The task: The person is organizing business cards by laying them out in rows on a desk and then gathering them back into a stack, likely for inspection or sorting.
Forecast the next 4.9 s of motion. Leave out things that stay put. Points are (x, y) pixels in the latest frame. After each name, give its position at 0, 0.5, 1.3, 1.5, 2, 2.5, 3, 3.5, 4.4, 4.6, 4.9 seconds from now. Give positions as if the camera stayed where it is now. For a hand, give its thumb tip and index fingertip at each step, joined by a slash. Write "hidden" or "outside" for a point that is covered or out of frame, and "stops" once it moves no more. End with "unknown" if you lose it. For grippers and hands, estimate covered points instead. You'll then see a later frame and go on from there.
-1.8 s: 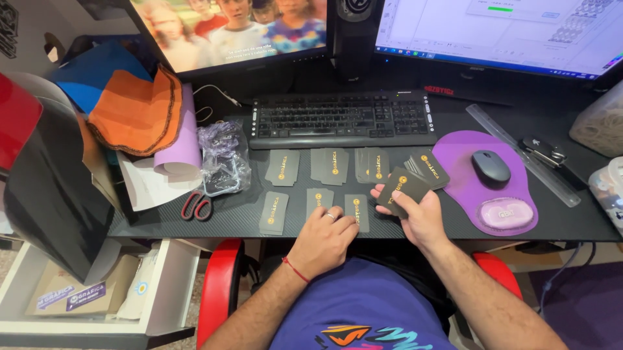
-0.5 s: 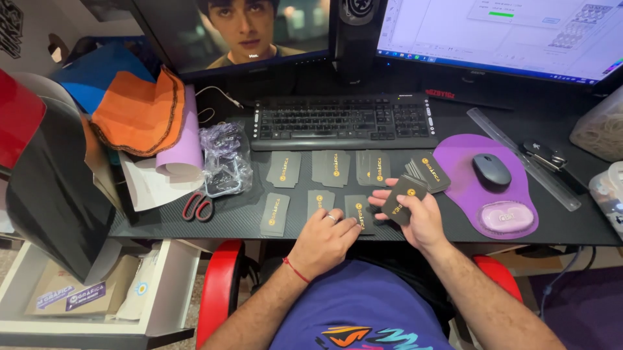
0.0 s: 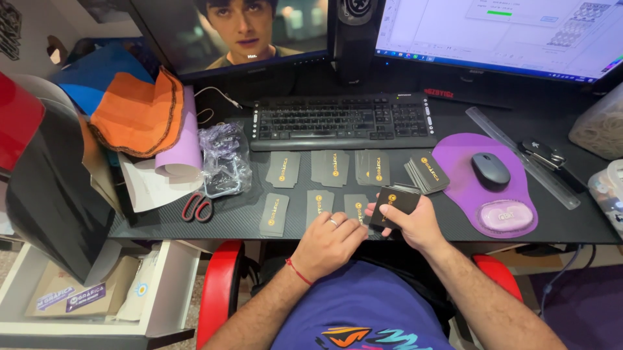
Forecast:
stack of black business cards: (394, 208) (397, 207) (405, 197) (401, 199) (395, 206) (405, 199) (412, 193) (400, 192) (395, 202) (404, 196) (408, 191)
left hand: (362, 233)/(363, 230) (372, 238)/(377, 233) (358, 239)/(355, 238) (363, 239)/(358, 236) (367, 233)/(372, 228) (362, 237)/(368, 230) (354, 235)/(358, 231) (370, 240)/(358, 232) (365, 235)/(370, 228) (361, 239)/(367, 232) (358, 234)/(361, 230)
right hand: (378, 209)/(376, 199) (373, 217)/(382, 216) (398, 197)/(393, 178) (390, 201)/(386, 185) (375, 215)/(382, 209) (387, 198)/(386, 193) (404, 200)/(401, 174) (390, 199)/(395, 182) (376, 207)/(387, 199) (399, 190)/(399, 187) (401, 194)/(404, 175)

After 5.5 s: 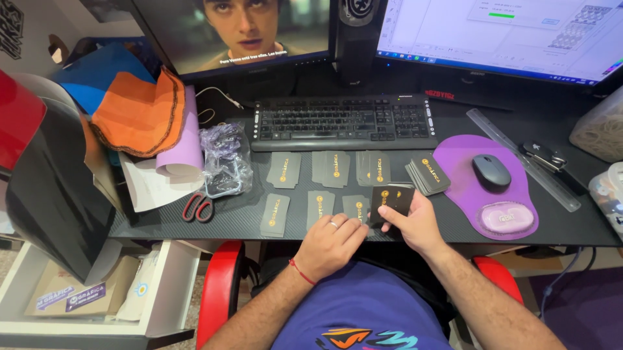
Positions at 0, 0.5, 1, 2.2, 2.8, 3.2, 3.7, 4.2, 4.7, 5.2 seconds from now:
stack of black business cards: (392, 205) (398, 199) (404, 194) (402, 196) (398, 201) (397, 204) (408, 196) (398, 197) (392, 207) (403, 198)
left hand: (363, 231)/(364, 229) (364, 234)/(370, 228) (359, 239)/(364, 231) (362, 239)/(367, 233) (366, 244)/(360, 237) (369, 232)/(374, 229) (367, 232)/(368, 229) (358, 232)/(351, 237) (371, 231)/(376, 228) (368, 235)/(369, 231)
right hand: (377, 208)/(385, 196) (382, 203)/(387, 193) (400, 197)/(395, 178) (396, 195)/(397, 191) (384, 200)/(393, 191) (374, 214)/(386, 203) (401, 192)/(402, 190) (388, 200)/(392, 189) (377, 213)/(388, 203) (387, 199)/(395, 194)

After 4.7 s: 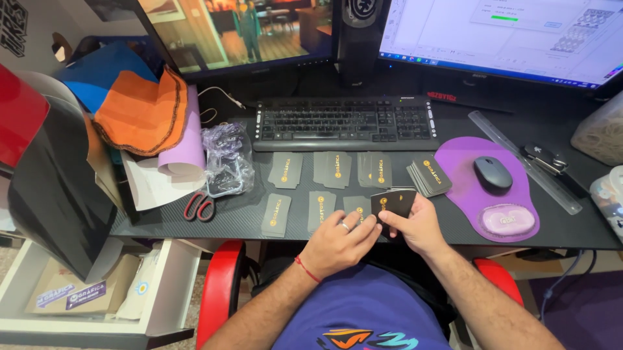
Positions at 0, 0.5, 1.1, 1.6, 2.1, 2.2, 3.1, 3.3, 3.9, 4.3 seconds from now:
stack of black business cards: (394, 207) (405, 199) (407, 194) (406, 195) (400, 199) (396, 206) (383, 213) (385, 212) (387, 214) (390, 214)
small stack of black business cards: hidden hidden hidden hidden hidden hidden (336, 207) (340, 213) (350, 218) (351, 219)
left hand: (373, 231)/(378, 228) (370, 235)/(372, 231) (367, 238)/(362, 231) (368, 239)/(361, 231) (366, 237)/(360, 229) (369, 237)/(364, 225) (347, 209)/(339, 194) (352, 215)/(345, 201) (363, 224)/(358, 214) (360, 219)/(352, 232)
right hand: (379, 213)/(390, 204) (389, 199)/(397, 194) (402, 196)/(401, 180) (404, 199)/(399, 179) (391, 203)/(394, 189) (384, 208)/(389, 195) (375, 218)/(373, 206) (376, 216)/(375, 204) (375, 219)/(380, 207) (370, 223)/(378, 211)

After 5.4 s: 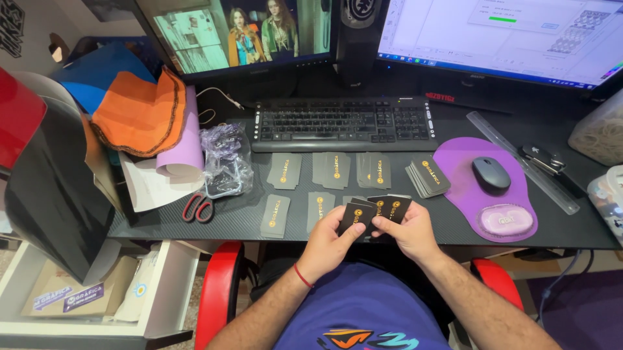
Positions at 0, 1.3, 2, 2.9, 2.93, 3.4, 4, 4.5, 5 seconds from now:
small stack of black business cards: (356, 218) (354, 215) (343, 209) (351, 215) (352, 215) (356, 219) (329, 204) (355, 216) (362, 222)
left hand: (365, 223)/(365, 214) (362, 217)/(363, 210) (344, 209)/(345, 211) (356, 215)/(358, 211) (357, 216)/(359, 211) (364, 223)/(363, 226) (335, 203)/(337, 206) (361, 220)/(361, 202) (373, 231)/(369, 229)

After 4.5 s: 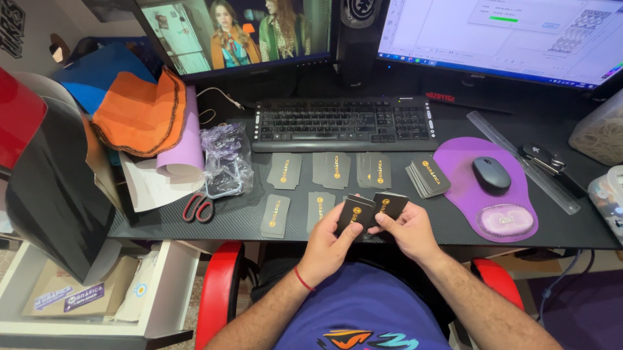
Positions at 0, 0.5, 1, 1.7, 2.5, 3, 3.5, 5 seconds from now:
small stack of black business cards: (355, 216) (362, 222) (329, 205) (361, 219) (329, 204) (356, 217) (333, 206) (312, 201)
left hand: (361, 220)/(360, 202) (373, 231)/(369, 229) (335, 206)/(335, 209) (368, 224)/(368, 212) (336, 203)/(337, 205) (362, 218)/(364, 212) (337, 204)/(339, 209) (314, 197)/(318, 201)
right hand: (376, 216)/(376, 204) (370, 226)/(374, 217) (379, 212)/(372, 202) (372, 220)/(376, 214) (379, 211)/(372, 201) (372, 220)/(374, 212) stops

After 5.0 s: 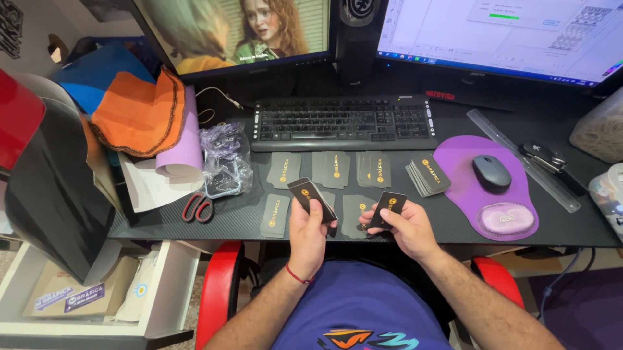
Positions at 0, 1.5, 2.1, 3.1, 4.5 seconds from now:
stack of black business cards: (387, 211) (387, 227) hidden hidden (394, 214)
left hand: (313, 197)/(317, 200) (386, 260)/(368, 214) (380, 257)/(383, 225) (368, 255)/(370, 212) (371, 260)/(364, 200)
right hand: (380, 211)/(373, 207) (378, 226)/(364, 228) (374, 237)/(368, 235) (396, 216)/(391, 203) (392, 215)/(383, 194)

